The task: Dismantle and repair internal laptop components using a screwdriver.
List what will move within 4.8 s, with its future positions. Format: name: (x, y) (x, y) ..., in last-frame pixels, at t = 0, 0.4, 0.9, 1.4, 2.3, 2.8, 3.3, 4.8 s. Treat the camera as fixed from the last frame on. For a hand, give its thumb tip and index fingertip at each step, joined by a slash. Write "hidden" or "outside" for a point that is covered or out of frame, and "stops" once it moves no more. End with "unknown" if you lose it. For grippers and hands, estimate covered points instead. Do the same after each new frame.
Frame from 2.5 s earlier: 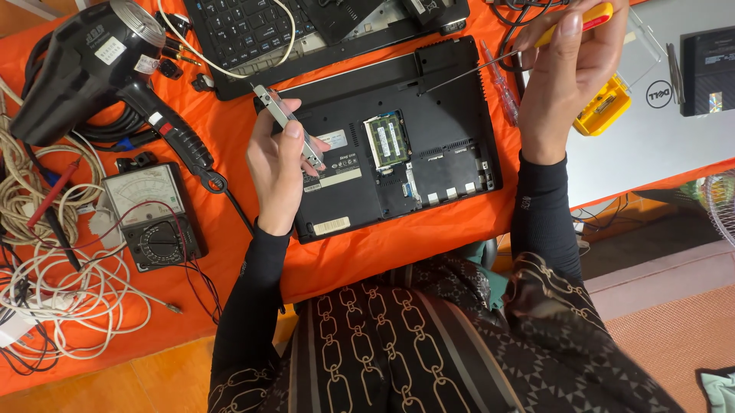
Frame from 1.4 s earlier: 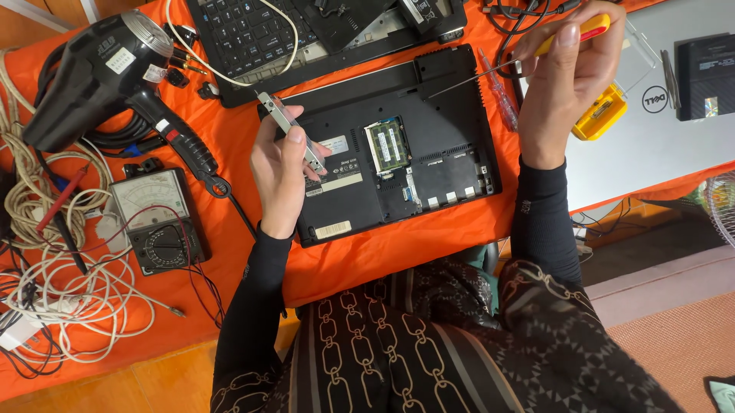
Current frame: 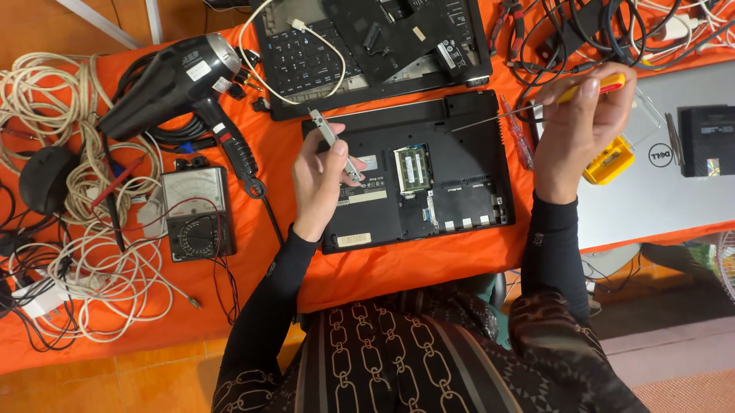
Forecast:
yellow and red screwdriver: (547, 102) (544, 99) (549, 101) (543, 100) (508, 110) (503, 109) (507, 108) (535, 28)
hard drive in metal caddy: (336, 146) (349, 138) (360, 141) (379, 122) (384, 123) (384, 123) (383, 122) (371, 116)
left hand: (340, 143)/(342, 128) (354, 138)/(349, 124) (363, 139)/(365, 130) (382, 124)/(383, 120) (389, 125)/(388, 113) (389, 125)/(389, 113) (386, 123)/(389, 113) (373, 111)/(376, 121)
right hand: (594, 79)/(588, 87) (603, 78)/(593, 84) (611, 88)/(603, 86) (610, 84)/(601, 78) (566, 89)/(552, 87) (560, 86)/(547, 81) (565, 84)/(552, 80) outside

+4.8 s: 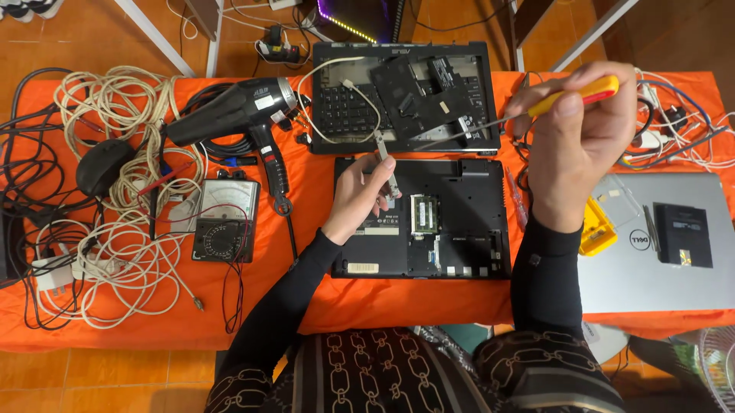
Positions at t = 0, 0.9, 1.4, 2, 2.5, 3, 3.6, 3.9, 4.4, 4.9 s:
yellow and red screwdriver: (524, 114) (517, 117) (501, 121) (453, 145) (445, 144) (444, 148) (433, 149) (430, 142) (430, 141) (426, 152)
left hand: (391, 159)/(390, 170) (386, 155)/(391, 162) (376, 153)/(381, 165) (383, 161)/(385, 163) (384, 160)/(387, 163) (386, 162)/(387, 162) (391, 161)/(390, 161) (390, 158)/(388, 156) stops
right hand: (569, 95)/(570, 95) (554, 103)/(560, 100) (521, 123)/(530, 118) (473, 134)/(488, 125) (463, 130)/(478, 124) (460, 136)/(475, 127) (429, 149)/(456, 115) (435, 137)/(434, 93) (434, 139)/(429, 106) (432, 144)/(428, 125)

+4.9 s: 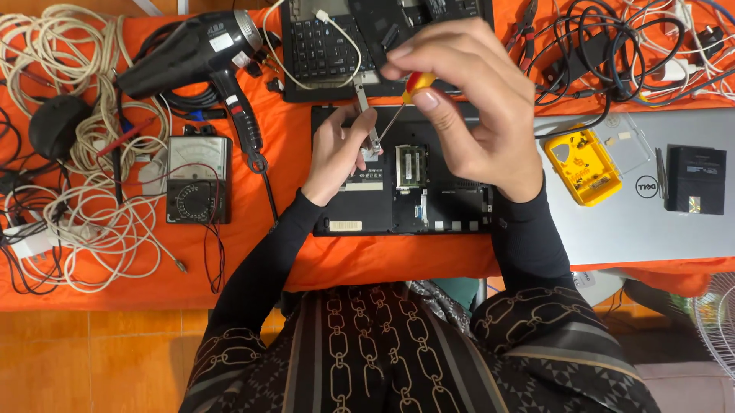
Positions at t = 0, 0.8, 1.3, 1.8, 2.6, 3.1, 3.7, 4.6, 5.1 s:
yellow and red screwdriver: (405, 101) (406, 110) (399, 119) (409, 104) (387, 112) (394, 105) (388, 113) (398, 118) (401, 112)
right hand: (413, 91)/(407, 65) (407, 113)/(397, 78) (401, 124)/(397, 92) (414, 114)/(407, 85) (395, 128)/(393, 99) (391, 113)/(382, 77) (381, 123)/(366, 85) (403, 120)/(381, 79) (405, 112)/(386, 74)

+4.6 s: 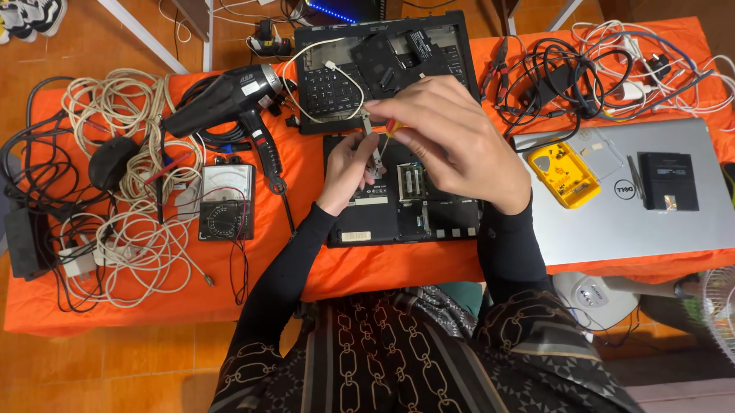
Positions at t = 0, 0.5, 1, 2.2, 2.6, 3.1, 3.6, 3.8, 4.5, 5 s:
yellow and red screwdriver: (389, 134) (392, 130) (393, 131) (389, 130) (390, 142) (397, 147) (509, 162) (539, 193) (482, 189) (407, 149)
hard drive in metal caddy: (372, 145) (373, 143) (373, 144) (352, 144) (371, 152) (373, 144) (373, 144) (367, 135) (373, 152) (347, 149)
left hand: (373, 137)/(378, 146) (372, 139)/(376, 141) (375, 138)/(374, 146) (354, 131)/(362, 139) (369, 137)/(377, 139) (374, 140)/(378, 140) (373, 146)/(373, 119) (361, 141)/(379, 123) (366, 149)/(379, 127) (346, 143)/(354, 117)
right hand: (395, 138)/(373, 104) (396, 131)/(378, 101) (396, 129)/(392, 107) (391, 143)/(378, 112) (390, 157)/(373, 131) (394, 156)/(392, 132) (536, 172)/(569, 165) (547, 198)/(561, 205) (501, 205)/(511, 210) (348, 206)/(366, 116)

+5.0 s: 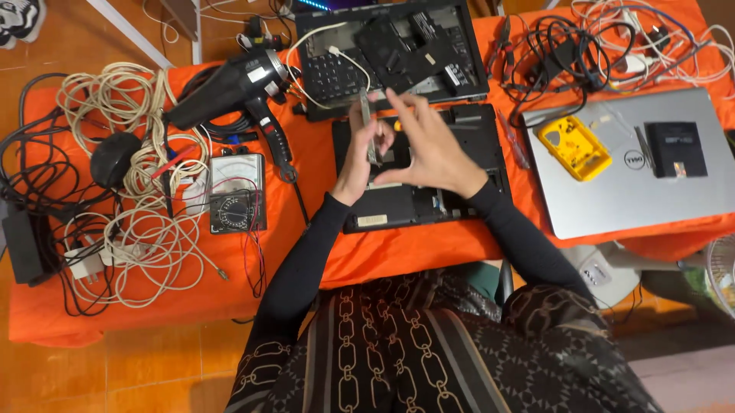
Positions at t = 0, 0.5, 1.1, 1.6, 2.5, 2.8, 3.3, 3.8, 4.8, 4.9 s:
hard drive in metal caddy: (369, 128) (389, 142) (396, 145) (393, 144) (399, 151) (397, 151) (397, 151) (398, 149) (395, 148) (395, 143)
left hand: (368, 122)/(373, 94) (395, 144)/(384, 104) (400, 150)/(390, 105) (398, 143)/(387, 105) (400, 146)/(392, 116) (401, 145)/(391, 115) (402, 146)/(394, 113) (401, 143)/(391, 113) (399, 140)/(387, 114) (397, 136)/(384, 111)
right hand: (376, 187)/(391, 90) (383, 178)/(389, 98) (392, 179)/(402, 100) (391, 194)/(403, 99) (393, 188)/(397, 112) (393, 188)/(398, 113) (398, 186)/(400, 115) (395, 184)/(399, 110) stops

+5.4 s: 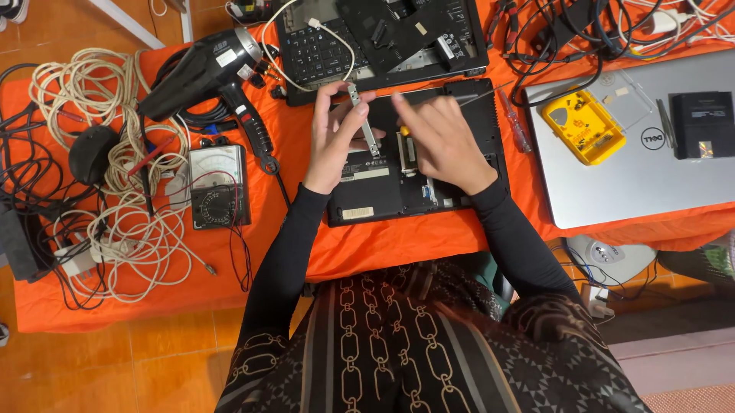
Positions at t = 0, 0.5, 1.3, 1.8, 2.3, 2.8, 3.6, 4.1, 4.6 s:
yellow and red screwdriver: (452, 109) (709, 115) (682, 152) (662, 154) (666, 154) (676, 154) stops
hard drive in metal caddy: (363, 120) (377, 117) (382, 119) stops
left hand: (361, 108)/(353, 87) (377, 104)/(367, 84) (384, 104)/(370, 89) (387, 107)/(373, 91) (385, 109)/(374, 89) stops
right hand: (417, 136)/(391, 97) outside (708, 159)/(706, 163) (681, 160)/(679, 163) (687, 160)/(686, 162) (699, 162)/(697, 165) stops

